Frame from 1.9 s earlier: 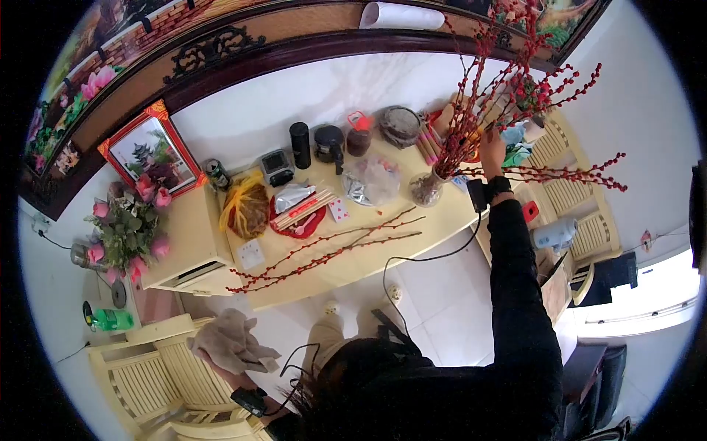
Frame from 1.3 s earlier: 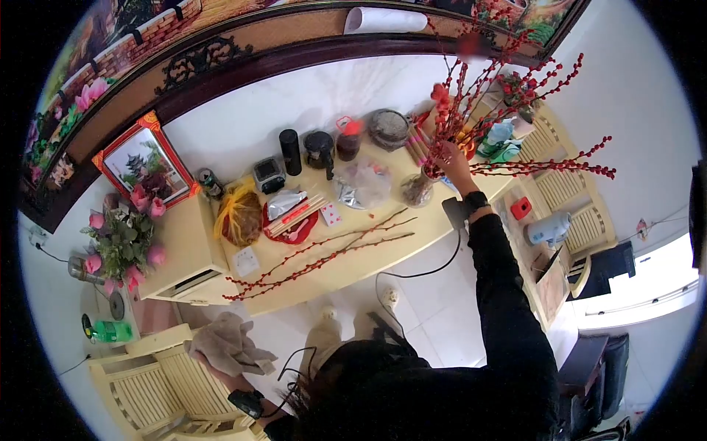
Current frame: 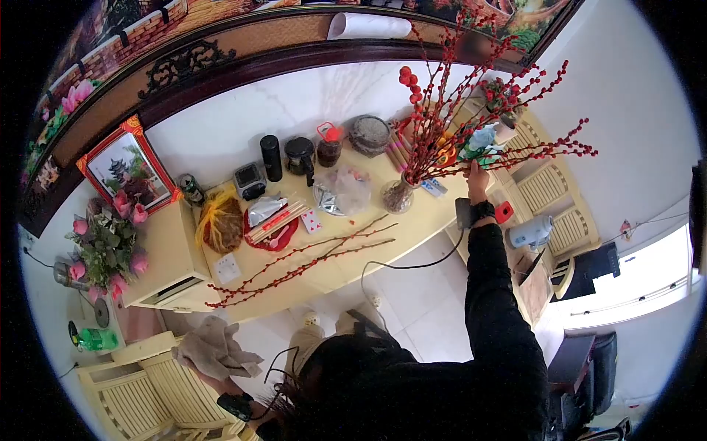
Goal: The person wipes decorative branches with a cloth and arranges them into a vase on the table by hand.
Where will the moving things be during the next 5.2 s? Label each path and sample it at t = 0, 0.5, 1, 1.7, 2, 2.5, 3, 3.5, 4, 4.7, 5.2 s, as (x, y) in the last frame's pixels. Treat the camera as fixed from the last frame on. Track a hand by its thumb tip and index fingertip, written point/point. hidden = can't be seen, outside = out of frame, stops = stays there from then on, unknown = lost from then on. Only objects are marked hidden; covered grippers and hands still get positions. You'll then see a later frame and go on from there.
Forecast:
grey-beige cloth: (217, 349) (234, 337) (340, 265) (379, 303) (375, 312) (373, 318) (375, 321) (386, 324) (387, 329) (351, 326) (361, 317)
bunch of red berry branches: (447, 110) (442, 112) (485, 118) (496, 116) (497, 114) (484, 115) (517, 123) (512, 125) (506, 124) stops
left hand: (199, 354)/(211, 353) (208, 333)/(229, 335) (306, 258)/(319, 241) (352, 313)/(355, 288) (349, 325)/(351, 299) (339, 331)/(356, 314) (347, 333)/(356, 308) (360, 337)/(370, 312) (361, 339)/(374, 326) (320, 335)/(330, 311) (330, 323)/(342, 299)
right hand: (474, 159)/(467, 167) (471, 182)/(468, 186) (507, 184)/(506, 185) (508, 175)/(512, 167) (513, 161)/(514, 162) (513, 192)/(515, 176) (537, 177)/(544, 175) (544, 160)/(548, 156) (531, 170)/(536, 167) (517, 182)/(522, 177) (519, 177)/(524, 178)

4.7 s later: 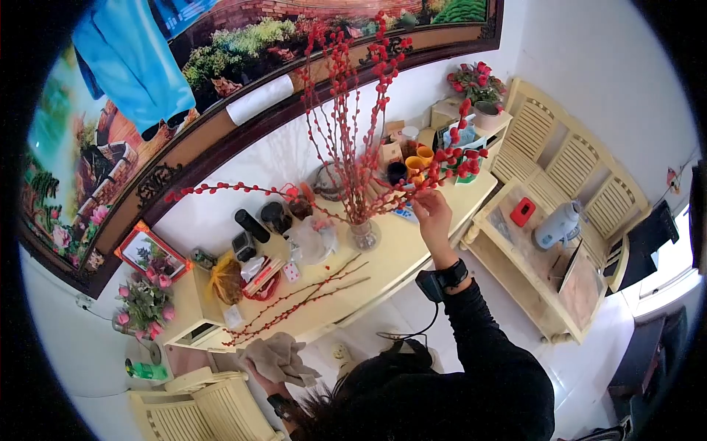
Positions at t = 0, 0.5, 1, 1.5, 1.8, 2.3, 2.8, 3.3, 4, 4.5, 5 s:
grey-beige cloth: (277, 359) (276, 353) (275, 313) (331, 172) (386, 196) (383, 199) (384, 178) (376, 170) (369, 156) (402, 219) (384, 230)
bunch of red berry branches: (353, 143) (353, 144) (354, 141) (357, 118) (354, 117) (354, 116) (354, 104) (348, 104) (355, 104) (355, 128) (356, 132)
left hand: (245, 362)/(259, 346) (246, 354)/(259, 337) (259, 308)/(256, 291) (365, 187)/(381, 160) (396, 194)/(413, 158) (400, 187)/(407, 162) (402, 152)/(401, 138) (388, 138)/(382, 124) (379, 141)/(379, 105) (398, 217)/(416, 161) (374, 220)/(377, 174)
right hand: (412, 202)/(420, 193) (406, 196)/(415, 194) (393, 190)/(401, 191) (395, 206)/(404, 188) (408, 198)/(418, 172) (408, 202)/(413, 167) (417, 197)/(427, 179) (425, 195)/(431, 185) (414, 197)/(422, 188) (417, 202)/(420, 191) (421, 190)/(423, 179)

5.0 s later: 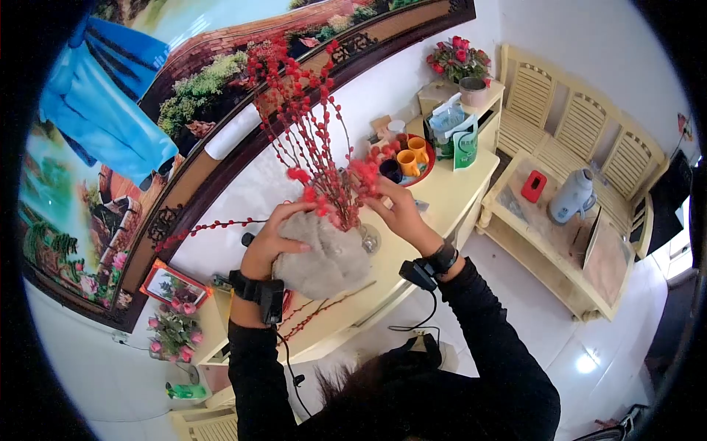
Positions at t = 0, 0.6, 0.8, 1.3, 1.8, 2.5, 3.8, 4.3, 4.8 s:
grey-beige cloth: (320, 256) (301, 220) (292, 205) (282, 201) (275, 204) (277, 203) (264, 347) (239, 336) (232, 339)
bunch of red berry branches: (315, 149) (303, 136) (302, 129) (308, 130) (306, 129) (305, 133) (298, 158) stops
single red berry branch: (230, 223) (230, 223) (230, 223) (230, 223) (230, 223) (230, 223) (228, 214) (231, 187) (247, 183)
left hand: (307, 248)/(307, 201) (270, 195)/(275, 170) (266, 179)/(272, 160) (252, 178)/(258, 160) (247, 181)/(255, 161) (252, 180)/(259, 158) (242, 338)/(251, 329) (222, 327)/(229, 319) (218, 330)/(225, 323)
right hand: (367, 203)/(367, 191) (322, 169)/(326, 159) (318, 170)/(323, 158) (337, 163)/(341, 158) (333, 148)/(338, 147) (334, 153)/(339, 151) (295, 235)/(293, 218) (287, 219)/(292, 213) (309, 201)/(316, 195)

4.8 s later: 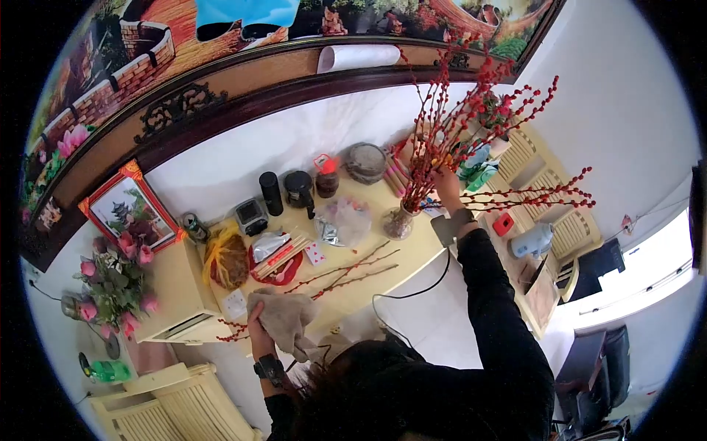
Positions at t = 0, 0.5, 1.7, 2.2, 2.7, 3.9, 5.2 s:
grey-beige cloth: (284, 319) (287, 303) (435, 193) (451, 183) (458, 184) (490, 180) (494, 173)
bunch of red berry branches: (442, 132) (440, 130) (473, 130) (474, 117) (477, 114) (476, 111) (469, 108)
single red berry branch: (433, 127) (416, 106) (489, 129) (491, 119) (494, 122) (527, 117) (515, 111)
left hand: (260, 304)/(263, 294) (272, 279)/(281, 274) (436, 165)/(432, 162) (448, 155)/(447, 153) (457, 156)/(454, 153) (491, 155)/(488, 153) (492, 141)/(488, 140)
right hand: (432, 172)/(437, 169) (416, 177)/(423, 172) (463, 168)/(469, 150) (465, 165)/(470, 150) (469, 166)/(474, 150) (469, 162)/(469, 147) (463, 161)/(460, 149)

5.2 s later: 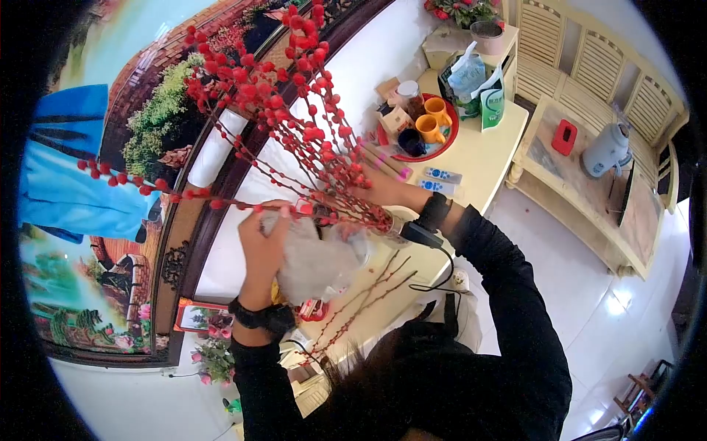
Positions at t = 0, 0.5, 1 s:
grey-beige cloth: (312, 259) (296, 247) (275, 248)
single red berry branch: (219, 202) (211, 188) (201, 190)
left hand: (287, 211)/(286, 209) (269, 197)/(270, 194) (241, 192)/(243, 192)

